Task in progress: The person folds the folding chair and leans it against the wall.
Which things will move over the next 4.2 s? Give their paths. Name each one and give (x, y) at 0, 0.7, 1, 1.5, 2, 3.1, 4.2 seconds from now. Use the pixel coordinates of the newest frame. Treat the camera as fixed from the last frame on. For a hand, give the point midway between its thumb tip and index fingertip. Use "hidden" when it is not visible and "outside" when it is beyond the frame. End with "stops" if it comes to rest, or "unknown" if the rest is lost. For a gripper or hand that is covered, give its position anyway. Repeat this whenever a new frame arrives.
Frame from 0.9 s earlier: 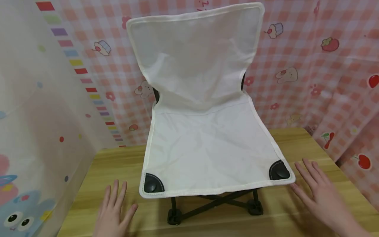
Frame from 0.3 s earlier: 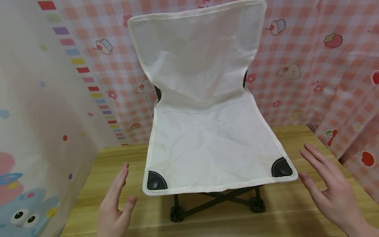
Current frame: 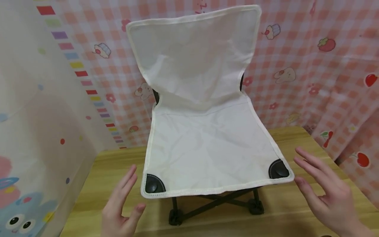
left hand: (144, 185) (159, 187) (158, 187) (155, 186) (156, 185) (160, 179) (174, 165)
right hand: (289, 166) (276, 174) (276, 175) (273, 174) (274, 172) (267, 164) (257, 153)

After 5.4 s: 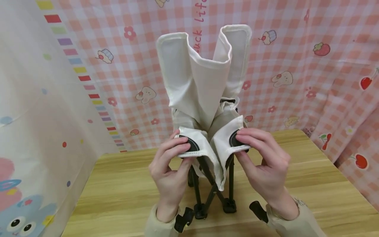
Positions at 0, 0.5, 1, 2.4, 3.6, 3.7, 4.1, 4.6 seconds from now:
white folding chair: (208, 124) (209, 124) (209, 123) (209, 126) (209, 125) (209, 126) (209, 125) (207, 116)
left hand: (191, 147) (195, 145) (196, 143) (189, 185) (197, 213) (197, 213) (198, 214) (197, 203)
right hand: (233, 142) (225, 144) (224, 143) (239, 179) (228, 210) (228, 211) (229, 211) (225, 199)

